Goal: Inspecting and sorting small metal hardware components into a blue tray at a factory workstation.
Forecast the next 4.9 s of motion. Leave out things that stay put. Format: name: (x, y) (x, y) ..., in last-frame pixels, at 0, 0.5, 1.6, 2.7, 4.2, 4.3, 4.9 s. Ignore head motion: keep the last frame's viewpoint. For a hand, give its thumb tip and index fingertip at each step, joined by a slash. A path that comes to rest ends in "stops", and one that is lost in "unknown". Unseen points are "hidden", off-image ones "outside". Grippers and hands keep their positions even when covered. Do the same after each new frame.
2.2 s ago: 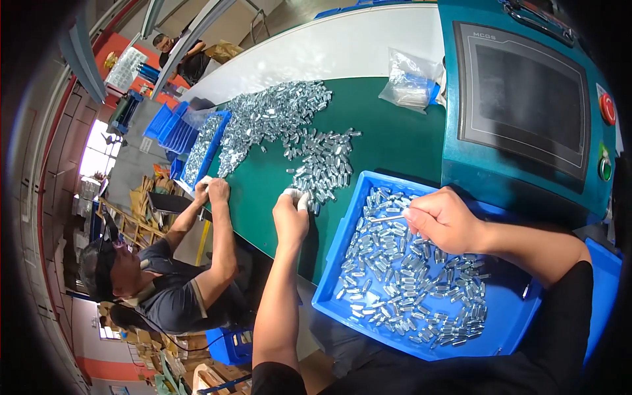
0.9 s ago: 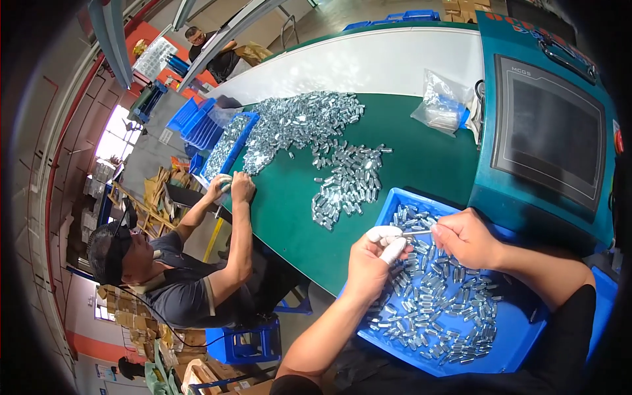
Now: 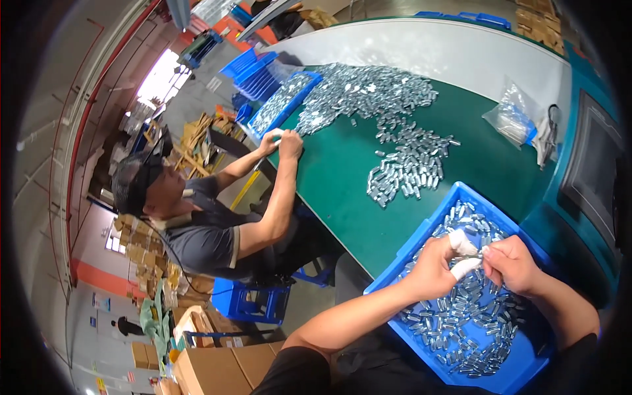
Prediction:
thin metal gauge pin: (483, 254) (486, 225) (471, 230) (470, 258) (472, 228) (472, 228) (474, 233)
small silver metal sleeve: (475, 255) (454, 228) hidden hidden hidden hidden hidden
left hand: (475, 261)/(472, 254) (460, 238)/(459, 235) (398, 208)/(398, 199) (464, 261)/(463, 253) (404, 200)/(401, 189) (403, 200)/(401, 188) (449, 231)/(451, 222)
right hand: (484, 249)/(489, 274) (500, 225)/(500, 251) (489, 230)/(488, 252) (476, 258)/(483, 268) (488, 227)/(486, 250) (488, 228)/(487, 250) (491, 232)/(491, 252)

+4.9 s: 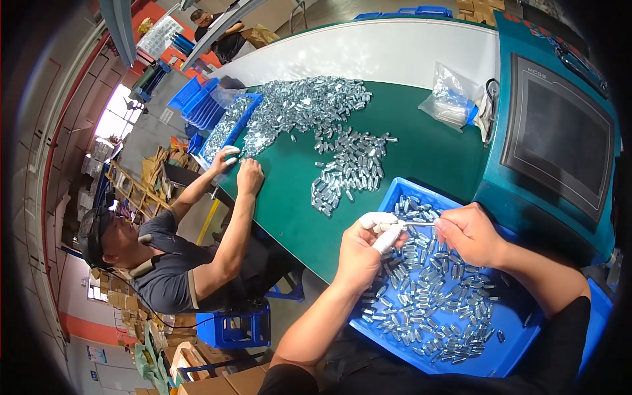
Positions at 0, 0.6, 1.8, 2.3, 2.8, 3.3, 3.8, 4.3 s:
thin metal gauge pin: (422, 224) (425, 234) (424, 216) (415, 225) (419, 230) (425, 240) (429, 249) (425, 216)
small silver metal sleeve: (401, 224) (411, 235) (435, 279) hidden hidden hidden hidden hidden
small silver metal sleeve: hidden hidden hidden hidden (399, 229) (413, 242) (421, 251) (435, 280)
left hand: (396, 227)/(396, 218) (409, 236)/(408, 229) (428, 282)/(431, 268) (355, 202)/(351, 195) (393, 227)/(400, 221) (412, 241)/(411, 237) (421, 254)/(420, 247) (429, 288)/(433, 275)
right hand: (440, 220)/(445, 239) (436, 231)/(444, 246) (441, 215)/(446, 234) (435, 221)/(441, 239) (438, 224)/(443, 242) (436, 239)/(444, 245) (428, 243)/(442, 268) (445, 212)/(450, 236)

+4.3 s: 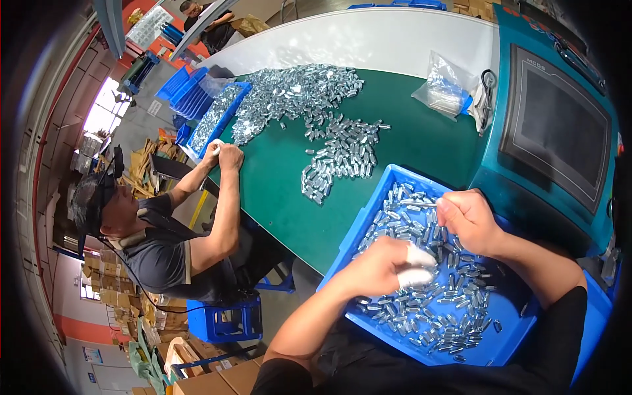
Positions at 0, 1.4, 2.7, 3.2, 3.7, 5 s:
thin metal gauge pin: (421, 203) (417, 221) (420, 202) (416, 211) (419, 211) (440, 223)
small silver metal sleeve: hidden hidden hidden (301, 201) (394, 209) (425, 228)
left hand: (425, 277)/(429, 263) (397, 228)/(403, 214) (371, 215)/(372, 208) (305, 206)/(300, 195) (393, 212)/(392, 200) (427, 235)/(423, 226)
right hand: (441, 200)/(446, 223) (432, 219)/(442, 232) (439, 200)/(443, 223) (435, 209)/(439, 229) (438, 207)/(444, 228) (439, 220)/(452, 244)

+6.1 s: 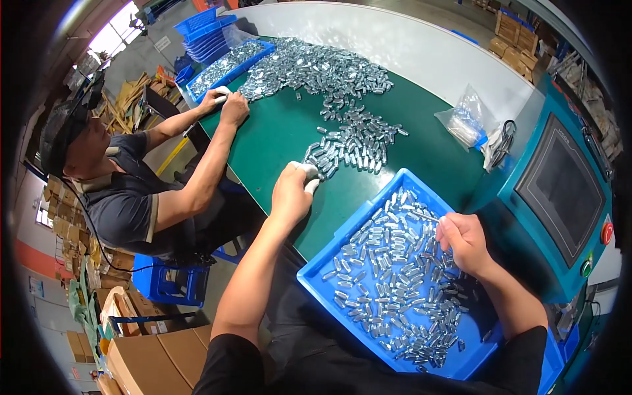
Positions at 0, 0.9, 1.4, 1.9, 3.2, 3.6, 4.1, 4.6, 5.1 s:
thin metal gauge pin: (426, 216) (426, 228) (424, 244) (431, 218) (421, 224) (421, 227) (423, 246) (433, 208) (425, 212)
small silver metal sleeve: hidden (411, 226) (416, 246) (399, 221) hidden hidden hidden hidden hidden
small silver metal sleeve: hidden hidden hidden hidden (402, 206) (403, 225) (414, 247) (403, 226) hidden
left hand: (317, 182)/(315, 170) (413, 230)/(417, 222) (416, 250)/(414, 245) (399, 224)/(393, 222) (406, 213)/(403, 196) (405, 232)/(407, 219) (416, 251)/(415, 244) (407, 234)/(402, 228) (309, 168)/(307, 156)
right hand: (444, 219)/(441, 238) (440, 228)/(438, 246) (425, 238)/(429, 266) (441, 228)/(440, 252) (440, 225)/(437, 244) (439, 226)/(437, 244) (423, 242)/(426, 265) (447, 215)/(443, 234) (442, 214)/(438, 233)

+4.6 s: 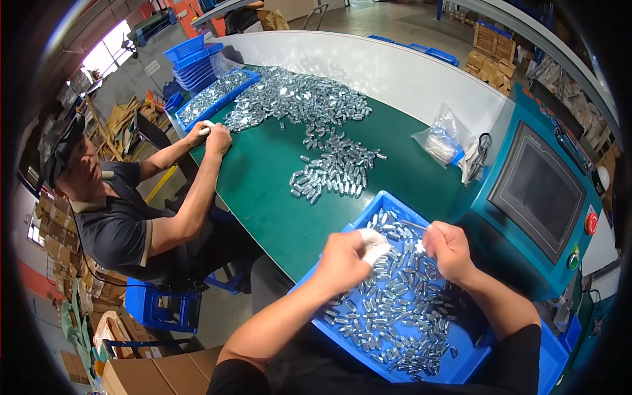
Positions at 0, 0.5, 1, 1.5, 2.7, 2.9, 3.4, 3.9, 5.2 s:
thin metal gauge pin: (414, 225) (406, 229) (413, 236) (408, 245) (417, 240) (416, 229) (404, 235) (414, 231) (413, 228)
small silver metal sleeve: hidden (296, 193) (380, 214) (388, 243) (391, 233) (413, 279) hidden hidden hidden
small silver metal sleeve: hidden hidden hidden hidden hidden hidden hidden (347, 205) (395, 248)
left hand: (389, 252)/(385, 246) (295, 195)/(293, 184) (378, 216)/(380, 209) (385, 236)/(388, 230) (392, 240)/(391, 237) (411, 289)/(412, 278) (316, 201)/(310, 193) (347, 211)/(345, 201) (397, 254)/(394, 249)

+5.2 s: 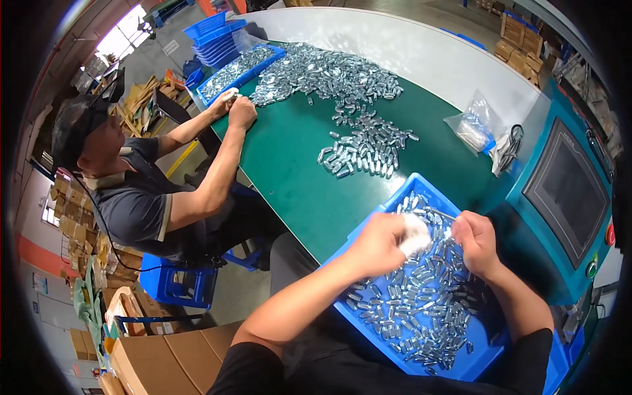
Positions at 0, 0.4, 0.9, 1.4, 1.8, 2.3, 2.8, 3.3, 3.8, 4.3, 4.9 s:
thin metal gauge pin: (443, 215) (437, 215) (447, 214) (450, 217) (445, 228) (432, 233) (438, 233) (436, 213) (427, 220) stops
small silver metal sleeve: hidden hidden (417, 183) (434, 214) (432, 227) (419, 232) (429, 233) (414, 209) hidden hidden hidden
small silver metal sleeve: hidden hidden hidden hidden hidden hidden hidden hidden hidden (311, 164) (418, 215)
left hand: (426, 242)/(423, 235) (343, 173)/(340, 168) (417, 189)/(423, 176) (431, 213)/(434, 207) (433, 224)/(432, 222) (435, 235)/(430, 233) (432, 239)/(434, 229) (410, 204)/(407, 208) (327, 158)/(325, 149) (311, 167)/(309, 160) (417, 216)/(424, 207)
right hand: (454, 224)/(451, 240) (454, 218)/(450, 235) (463, 214)/(461, 237) (462, 215)/(459, 235) (458, 225)/(458, 238) (443, 236)/(445, 245) (444, 230)/(445, 258) (453, 218)/(449, 238) (443, 222)/(441, 238) stops

